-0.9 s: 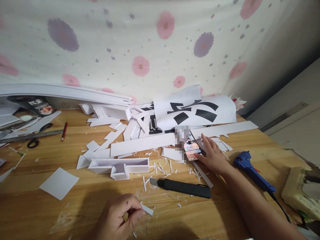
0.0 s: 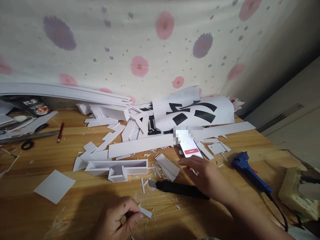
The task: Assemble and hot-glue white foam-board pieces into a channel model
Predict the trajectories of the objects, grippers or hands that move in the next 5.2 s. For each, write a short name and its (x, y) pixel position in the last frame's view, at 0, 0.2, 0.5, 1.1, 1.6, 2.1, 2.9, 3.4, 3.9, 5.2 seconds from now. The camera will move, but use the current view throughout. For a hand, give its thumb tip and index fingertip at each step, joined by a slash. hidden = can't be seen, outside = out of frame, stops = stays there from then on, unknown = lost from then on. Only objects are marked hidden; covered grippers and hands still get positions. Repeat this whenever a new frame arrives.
left hand: (140, 210)/(138, 221) (139, 209)/(136, 224) (132, 203)/(127, 222) (123, 186)/(128, 185) (135, 200)/(129, 208) (136, 205)/(124, 217) (139, 205)/(137, 216) (139, 211)/(144, 220) (137, 212)/(137, 222) (139, 215)/(125, 228)
right hand: (187, 164)/(180, 163) (205, 141)/(203, 142) (203, 131)/(202, 134) (202, 136)/(205, 139) (211, 134)/(209, 134) (187, 135)/(184, 131) (204, 141)/(201, 142) (199, 145)/(195, 147) (199, 144)/(196, 145) (203, 141)/(201, 143)

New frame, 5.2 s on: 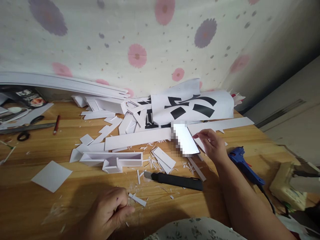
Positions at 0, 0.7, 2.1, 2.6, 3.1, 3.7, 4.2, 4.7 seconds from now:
left hand: (132, 203)/(119, 215) (132, 201)/(125, 209) (134, 207)/(125, 213) (136, 202)/(134, 210) (130, 199)/(141, 203) (136, 202)/(132, 213) (130, 200)/(121, 214) (133, 203)/(123, 214)

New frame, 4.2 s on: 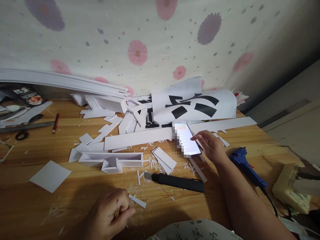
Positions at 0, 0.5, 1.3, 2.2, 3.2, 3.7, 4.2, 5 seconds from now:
left hand: (130, 202)/(120, 216) (133, 206)/(122, 217) (129, 202)/(142, 205) (122, 206)/(125, 219) (121, 203)/(127, 214) (124, 203)/(131, 212) (124, 202)/(133, 214) (134, 217)/(126, 220)

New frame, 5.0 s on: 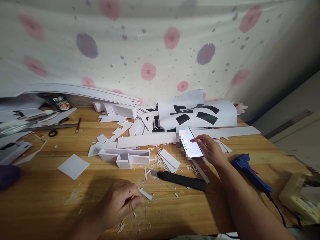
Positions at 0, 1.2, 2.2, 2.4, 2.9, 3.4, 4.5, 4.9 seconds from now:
left hand: (144, 196)/(136, 203) (141, 190)/(142, 194) stops
right hand: (196, 139)/(193, 142) (202, 139)/(199, 143) (198, 140)/(195, 143) (199, 141)/(194, 143) (199, 141)/(195, 143) (197, 141)/(195, 146) stops

